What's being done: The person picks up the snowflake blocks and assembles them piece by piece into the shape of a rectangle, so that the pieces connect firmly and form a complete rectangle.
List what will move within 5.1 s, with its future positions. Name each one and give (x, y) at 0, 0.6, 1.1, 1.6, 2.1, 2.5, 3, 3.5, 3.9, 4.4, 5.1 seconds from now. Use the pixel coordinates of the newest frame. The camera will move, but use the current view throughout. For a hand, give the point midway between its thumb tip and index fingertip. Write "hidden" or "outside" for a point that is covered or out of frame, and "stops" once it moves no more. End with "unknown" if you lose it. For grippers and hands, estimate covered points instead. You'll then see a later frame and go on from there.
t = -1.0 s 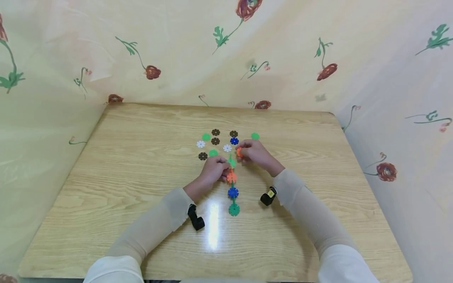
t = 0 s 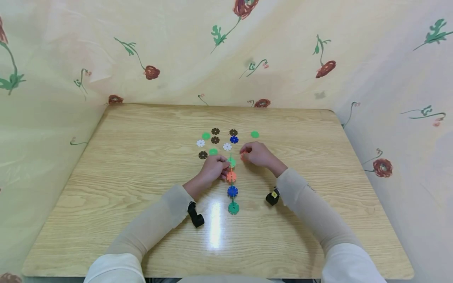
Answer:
orange snowflake block: (243, 156) (246, 155) (246, 153) (248, 158) (248, 158) (248, 158) (248, 158) (249, 161) (246, 165) stops
light green snowflake block: (231, 156) (231, 156) (232, 156) (233, 158) (239, 157) (237, 163) stops
right hand: (249, 155) (251, 156) (249, 154) (239, 158) (247, 158) (246, 165) (244, 166) (253, 157) (252, 161) stops

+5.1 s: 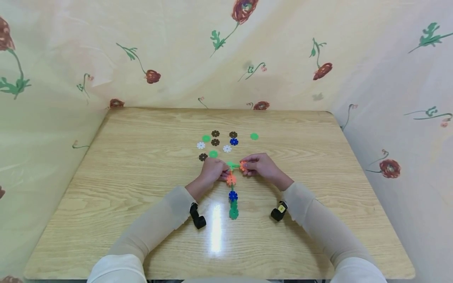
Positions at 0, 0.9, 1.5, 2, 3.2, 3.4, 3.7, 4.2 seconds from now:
light green snowflake block: (254, 137) (254, 137) (255, 142) (254, 162) (252, 166) stops
right hand: (249, 164) (257, 148) (261, 145) (259, 166) (256, 169) (256, 168) (256, 166) (259, 161)

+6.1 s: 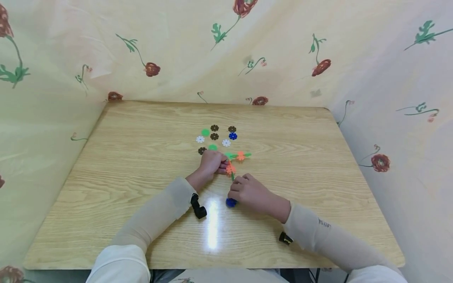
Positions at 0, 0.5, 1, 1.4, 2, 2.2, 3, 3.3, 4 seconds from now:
joined blue and teal snowflake blocks: (231, 200) (237, 196) (235, 197) (237, 201) (234, 193) (233, 192) (232, 191) (230, 192) (234, 190)
right hand: (240, 196) (247, 181) (239, 190) (240, 193) (239, 181) (238, 180) (241, 178) (255, 150) (240, 137)

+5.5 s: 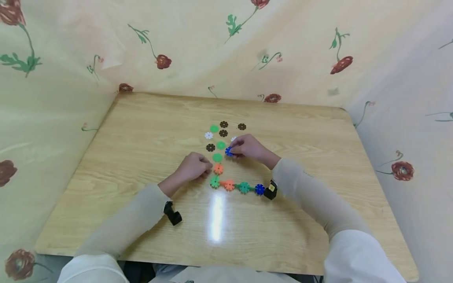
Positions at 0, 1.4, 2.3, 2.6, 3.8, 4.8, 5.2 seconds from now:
chain of joined snowflake blocks: (228, 185) (231, 187) (233, 187) (233, 187) (238, 188) stops
joined blue and teal snowflake blocks: (252, 189) (254, 191) (257, 192) (257, 191) (261, 191) stops
blue snowflake block: (229, 152) (224, 158) stops
white snowflake block: (234, 138) (234, 138) (235, 153) (233, 159) (229, 157) stops
light green snowflake block: (221, 145) (221, 145) (221, 145) (221, 145) (221, 145) (226, 149) (240, 156)
left hand: (220, 169) (229, 168) (228, 156) (232, 157) (229, 157) stops
right hand: (238, 150) (229, 154) (241, 153) (242, 161) (237, 158) (235, 150) (247, 156)

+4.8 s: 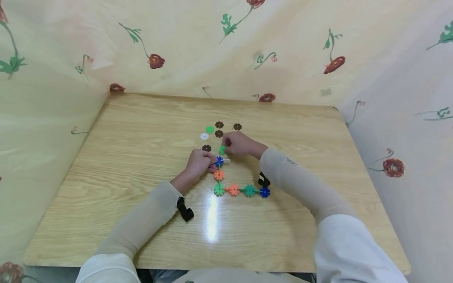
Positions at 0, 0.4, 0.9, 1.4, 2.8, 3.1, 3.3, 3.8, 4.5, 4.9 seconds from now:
light green snowflake block: (222, 149) (237, 157) (235, 160) stops
light green snowflake block: (215, 157) (215, 157) (215, 157) (215, 157) (215, 157) (215, 157) (215, 157) (219, 157) (246, 155) (247, 158)
right hand: (231, 150) (243, 156) (243, 160) (242, 160) (239, 160) (239, 161) (236, 154) (231, 151) (251, 154) (252, 159)

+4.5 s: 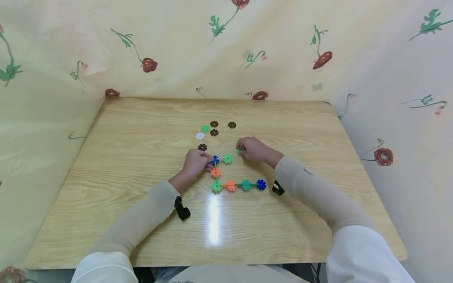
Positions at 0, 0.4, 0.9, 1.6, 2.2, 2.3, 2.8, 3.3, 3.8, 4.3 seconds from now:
light green snowflake block: (239, 152) (240, 154) (236, 156) stops
brown snowflake block: (232, 125) (232, 125) (232, 125) (232, 125) (232, 125) (232, 125) (232, 127) (241, 148) (243, 158) (241, 159)
right hand: (245, 151) (247, 156) (242, 160) (242, 160) (240, 161) (240, 157) (241, 129) (248, 147) (249, 157) (248, 158)

